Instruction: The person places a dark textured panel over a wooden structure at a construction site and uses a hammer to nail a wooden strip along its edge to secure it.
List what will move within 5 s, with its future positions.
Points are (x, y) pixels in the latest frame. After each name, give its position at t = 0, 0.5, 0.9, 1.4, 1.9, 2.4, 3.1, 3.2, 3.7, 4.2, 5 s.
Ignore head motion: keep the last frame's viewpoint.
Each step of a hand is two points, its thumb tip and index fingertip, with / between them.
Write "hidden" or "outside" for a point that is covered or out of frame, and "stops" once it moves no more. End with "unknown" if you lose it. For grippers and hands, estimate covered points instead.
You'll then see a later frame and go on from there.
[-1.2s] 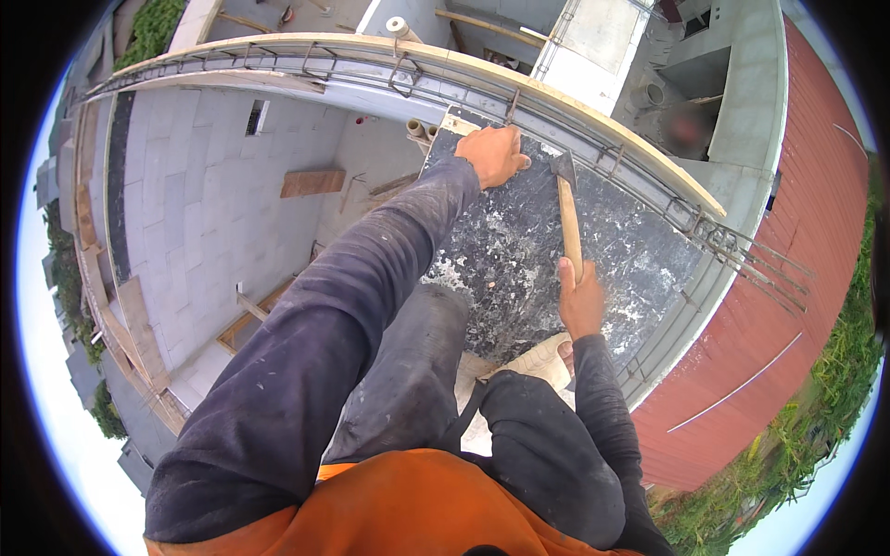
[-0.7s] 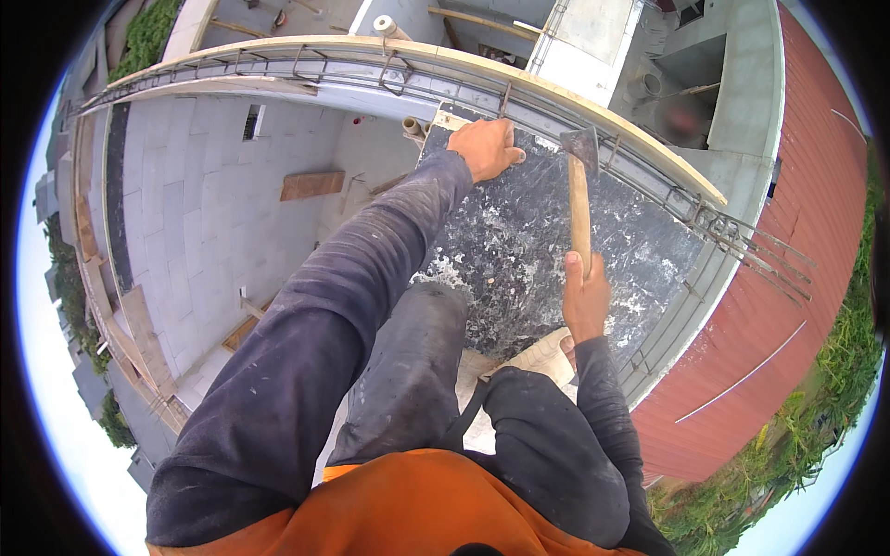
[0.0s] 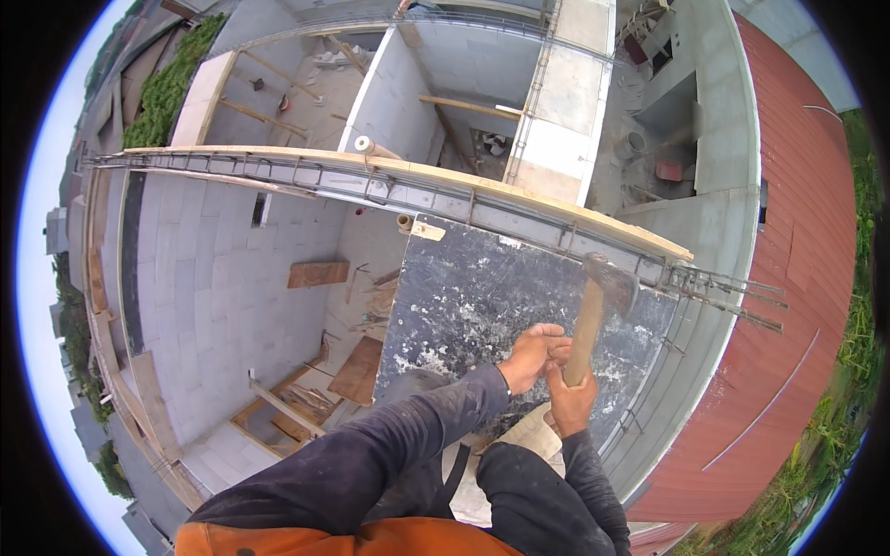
wooden-handled hatchet hammer: (590, 317) (635, 349) (647, 361) (659, 361) (657, 354) (633, 334) (656, 342) (648, 344) (618, 336) (628, 337) (663, 421)
left hand: (554, 341)/(561, 331) (581, 372)/(588, 360) (591, 367)/(596, 365) (589, 388)/(589, 381) (602, 280)/(602, 275) (603, 281)/(603, 276) (579, 282)/(570, 275) (576, 284)/(568, 274) (579, 284)/(570, 273) (578, 281)/(569, 272) (591, 422)/(597, 410)
right hand: (553, 365)/(560, 357) (577, 389)/(579, 388) (585, 389)/(587, 389) (590, 385)/(589, 387) (591, 387)/(594, 384) (597, 371)/(590, 375) (614, 380)/(600, 383) (605, 378)/(596, 383) (598, 365)/(595, 374) (599, 365)/(592, 376) (586, 430)/(586, 428)

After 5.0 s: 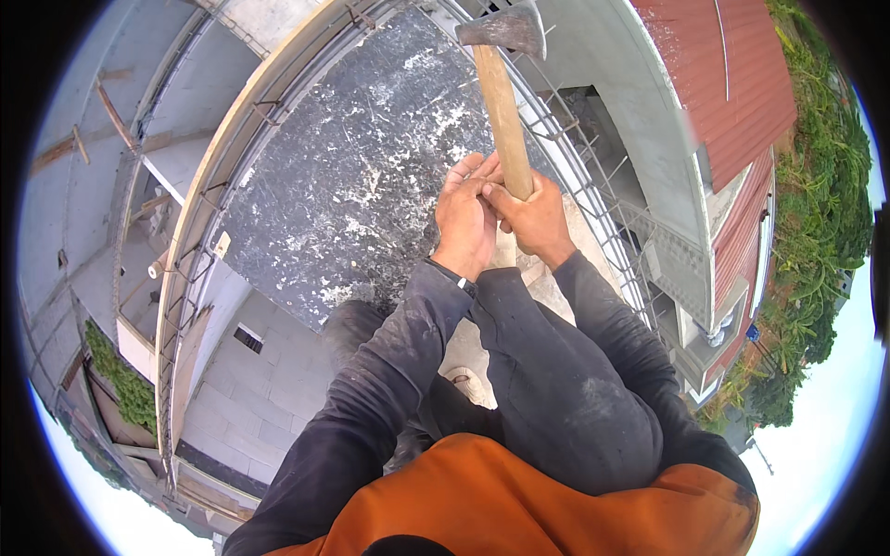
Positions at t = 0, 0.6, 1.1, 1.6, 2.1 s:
wooden-handled hatchet hammer: (499, 97) (643, 230) (616, 292) (584, 322) (590, 299)
left hand: (484, 179)/(482, 160) (593, 256)/(588, 236) (308, 192)/(279, 149) (318, 241)/(282, 185) (282, 286)/(286, 288)
right hand: (488, 192)/(492, 188) (595, 278)/(595, 274) (590, 322)/(598, 333) (557, 351)/(572, 352) (451, 115)/(451, 82)

